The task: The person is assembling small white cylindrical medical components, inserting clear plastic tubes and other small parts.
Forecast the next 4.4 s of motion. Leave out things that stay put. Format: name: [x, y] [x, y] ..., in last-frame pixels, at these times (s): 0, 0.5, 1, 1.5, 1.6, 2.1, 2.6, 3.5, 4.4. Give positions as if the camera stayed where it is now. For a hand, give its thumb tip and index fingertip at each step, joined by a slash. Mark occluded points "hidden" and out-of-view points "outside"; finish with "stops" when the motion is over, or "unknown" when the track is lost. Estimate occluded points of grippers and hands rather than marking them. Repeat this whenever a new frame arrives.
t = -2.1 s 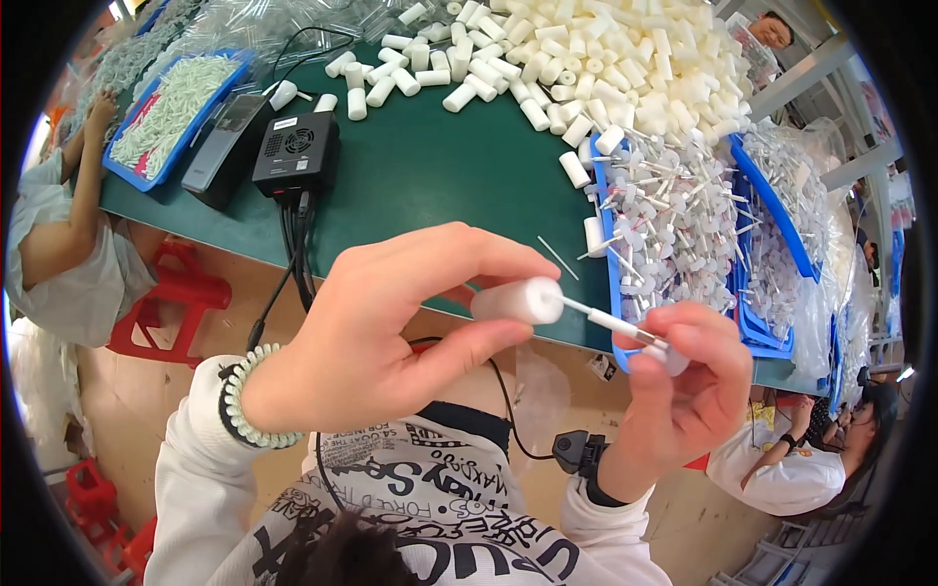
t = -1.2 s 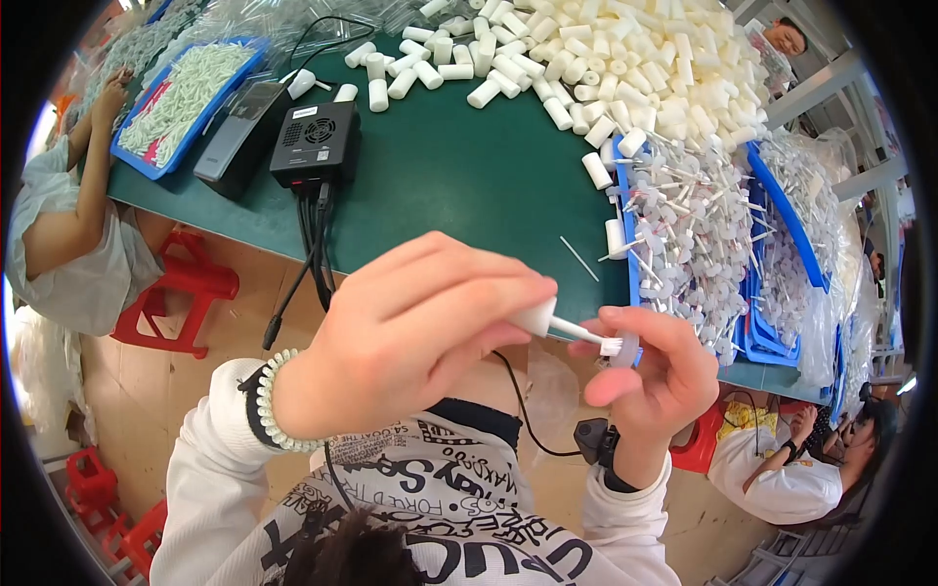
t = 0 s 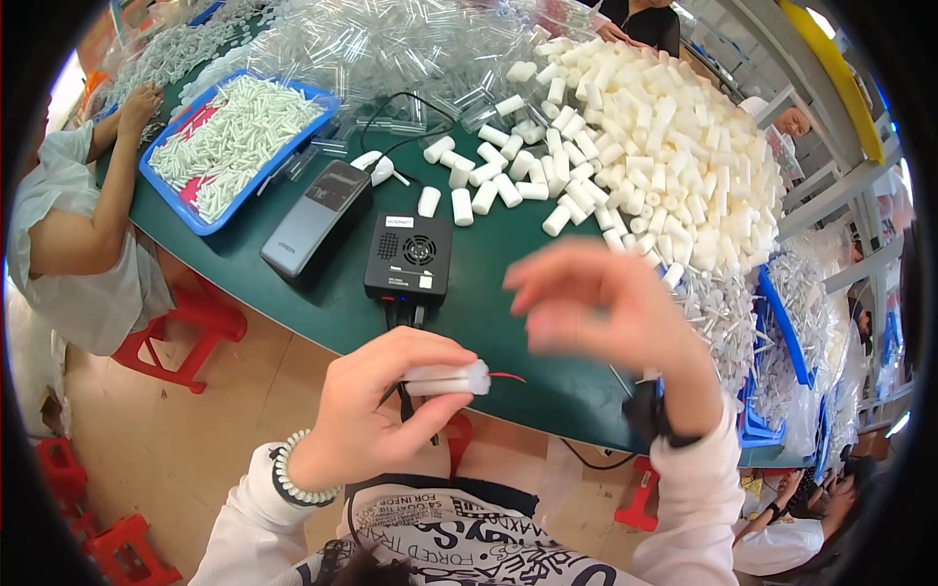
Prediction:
white foam cylinder: [437, 381] [418, 372] [486, 427] [540, 452] [548, 454] [555, 408] [558, 424] [552, 440] [574, 440]
translucent cap with white stem and red wire: [479, 378] [460, 367] [526, 425] [576, 449] [583, 454] [536, 380] [532, 407] [519, 438] [545, 436]
clear plastic tube: hidden hidden [615, 388] [624, 450] [617, 452] [588, 462] [590, 451] [605, 442] [585, 443]
left hand: [462, 396]/[470, 357] [456, 391]/[455, 338] [522, 444]/[531, 407] [548, 463]/[559, 440] [553, 461]/[570, 435] [537, 389]/[541, 360] [553, 424]/[545, 386] [527, 450]/[538, 429] [533, 448]/[543, 421]
right hand: [538, 309]/[529, 272] [498, 107]/[492, 90] [597, 381]/[587, 354] [575, 458]/[585, 421] [614, 446]/[622, 403] [563, 473]/[583, 436] [567, 456]/[592, 427] [581, 452]/[599, 427] [561, 451]/[574, 431]

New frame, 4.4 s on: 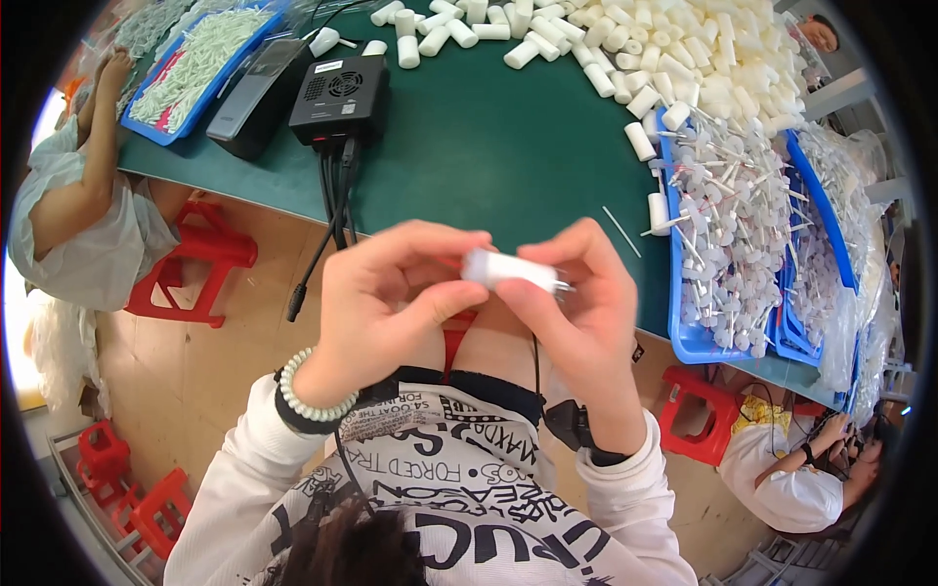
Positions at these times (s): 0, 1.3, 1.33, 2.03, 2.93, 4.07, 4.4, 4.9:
white foam cylinder: [520, 274] [436, 231] [442, 230] [465, 298] [513, 341] [515, 340] [486, 299] [504, 304]
translucent cap with white stem and red wire: [476, 267] [427, 194] [439, 194] [504, 295] [534, 338] [536, 335] [537, 292] [558, 289]
clear plastic tube: [536, 278] [438, 238] [441, 238] [447, 300] [513, 341] [515, 340] [475, 301] [497, 306]
left hand: [466, 288]/[472, 246] [428, 213]/[423, 152] [432, 220]/[425, 155] [480, 309]/[480, 261] [500, 362]/[506, 331] [503, 357]/[509, 309] [509, 322]/[509, 263] [505, 332]/[525, 259]
right hand: [496, 284]/[520, 262] [534, 34]/[537, 48] [511, 45]/[516, 57] [509, 308]/[513, 276] [525, 357]/[538, 321] [536, 327]/[533, 288] [548, 316]/[543, 272] [560, 312]/[571, 284]

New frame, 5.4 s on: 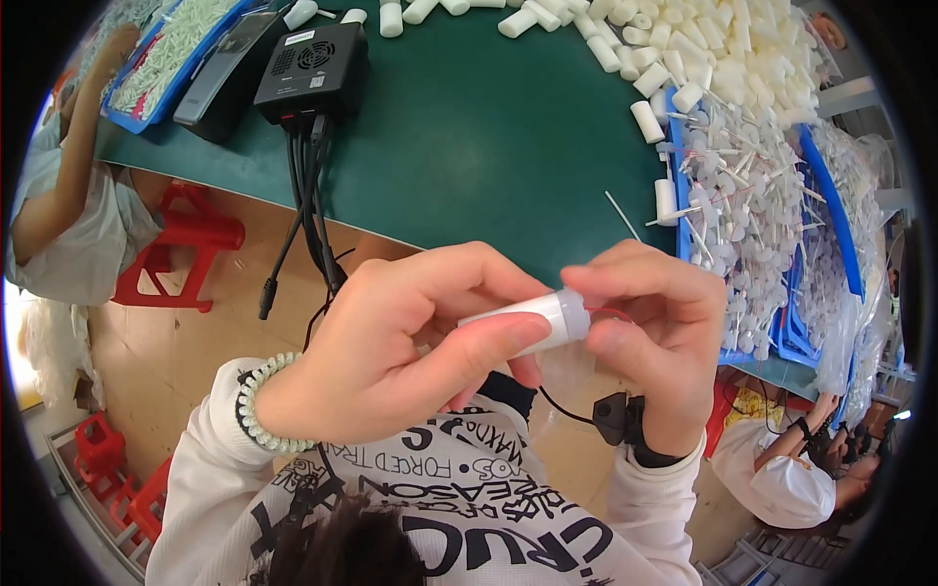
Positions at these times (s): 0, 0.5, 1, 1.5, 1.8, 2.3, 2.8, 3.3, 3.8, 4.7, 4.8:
white foam cylinder: [520, 327] [483, 341] [510, 359] [566, 402] hidden hidden hidden hidden hidden hidden hidden
translucent cap with white stem and red wire: [575, 314] [536, 333] [554, 330] [590, 390] hidden hidden hidden hidden hidden hidden hidden
clear plastic tube: [510, 330] [474, 344] [500, 366] [563, 403] hidden hidden hidden hidden hidden hidden hidden
white foam cylinder: [517, 22] [517, 22] [517, 22] [517, 22] [517, 22] [517, 22] [517, 22] [517, 22] [517, 22] [612, 104] [620, 143]
left hand: [506, 327]/[527, 300] [514, 350]/[510, 337] [524, 312]/[542, 357] [577, 399]/[567, 405] [597, 484]/[602, 445] unknown
right hand: [574, 347]/[577, 286] [546, 342]/[541, 328] [594, 375]/[605, 293] [578, 412]/[597, 377] [567, 399]/[576, 388] [481, 341]/[482, 339] [631, 237]/[627, 233] [693, 142]/[682, 139] [741, 211]/[746, 197] [817, 134]/[820, 112] [846, 146]/[842, 126]

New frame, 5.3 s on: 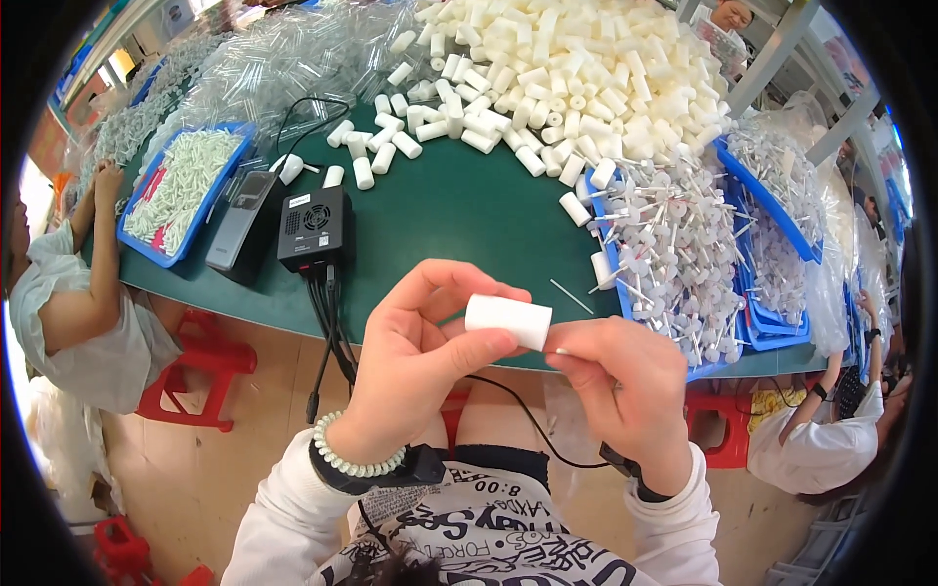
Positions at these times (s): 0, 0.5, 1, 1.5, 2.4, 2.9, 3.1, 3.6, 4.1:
white foam cylinder: [507, 322] [500, 337] [512, 380] [524, 380] [499, 380] [503, 384] [468, 374] hidden hidden
translucent cap with white stem and red wire: [566, 352] [553, 344] [586, 362] [576, 383] [546, 378] [540, 383] [501, 375] hidden hidden
left hand: [504, 335]/[488, 284] [498, 352]/[479, 310] [518, 392]/[516, 341] [518, 404]/[523, 355] [505, 400]/[500, 356] [510, 405]/[504, 357] [470, 394]/[468, 340] unknown
right hand: [554, 356]/[556, 332] [563, 348]/[551, 304] [569, 400]/[592, 271] [589, 385]/[569, 256] [544, 398]/[532, 346] [538, 395]/[524, 350] [509, 386]/[492, 335] [370, 109]/[377, 103] [378, 108]/[381, 94]

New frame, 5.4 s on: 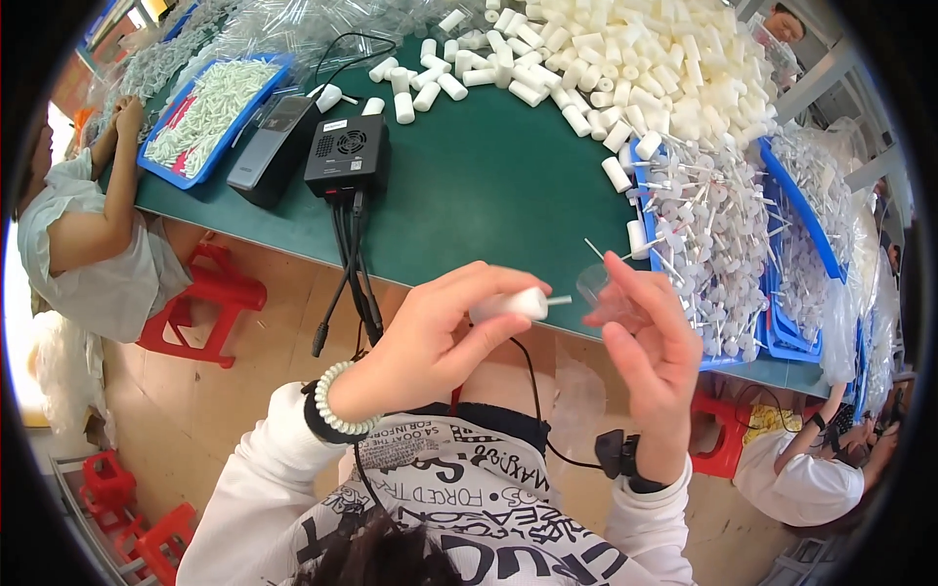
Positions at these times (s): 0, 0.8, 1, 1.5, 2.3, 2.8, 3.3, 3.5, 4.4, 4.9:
white foam cylinder: [510, 306] [523, 320] [524, 309] [510, 314] [512, 327] [540, 316] [535, 321] [541, 343] [559, 370] [548, 350]
translucent cap with white stem and red wire: [475, 312] [473, 314] [472, 314] [471, 315] [474, 321] [520, 297] [568, 310] [582, 339] [580, 365] [580, 346]
clear plastic tube: [610, 294] [588, 328] [581, 322] [574, 333] [560, 336] [549, 323] [521, 324] [527, 344] [551, 371] [539, 351]
left hand: [516, 318]/[537, 287] [520, 337]/[520, 300] [505, 323]/[523, 293] [512, 334]/[517, 296] [508, 357]/[502, 307] [499, 312]/[508, 257] [520, 346]/[538, 297] [522, 368]/[543, 311] [529, 388]/[552, 344] [523, 377]/[546, 316]
right hand: [605, 331]/[612, 260] [587, 344]/[578, 295] [591, 328]/[568, 302] [578, 354]/[573, 310] [559, 351]/[555, 303] [548, 340]/[540, 301] [571, 329]/[586, 279] [574, 354]/[585, 320] [572, 375]/[587, 345] [580, 361]/[587, 324]

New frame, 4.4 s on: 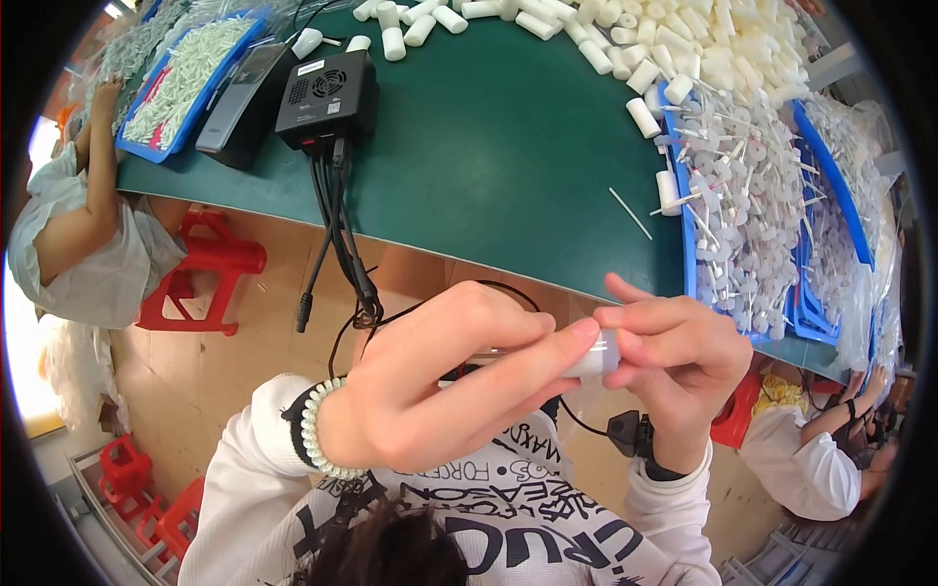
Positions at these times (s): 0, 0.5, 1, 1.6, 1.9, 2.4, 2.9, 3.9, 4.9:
white foam cylinder: [583, 356] [571, 330] [564, 354] [553, 323] [539, 332] [542, 330] [527, 320] [567, 365] hidden
translucent cap with white stem and red wire: [610, 352] [610, 327] [606, 344] [590, 306] [581, 318] [592, 318] [566, 305] [595, 346] hidden
clear plastic tube: [575, 357] [560, 331] [557, 356] [547, 326] [531, 335] [531, 333] [522, 323] [562, 370] hidden
left hand: [545, 375]/[577, 327] [539, 362]/[569, 288] [546, 384]/[586, 304] [539, 351]/[569, 281] [532, 346]/[563, 287] [526, 340]/[558, 284] [523, 333]/[552, 291] [567, 337]/[584, 387] unknown
right hand: [599, 361]/[619, 328] [608, 345]/[620, 300] [600, 367]/[614, 333] [601, 338]/[603, 308] [588, 330]/[591, 300] [599, 329]/[601, 297] [584, 321]/[581, 305] [599, 357]/[601, 329] [576, 374]/[589, 367]

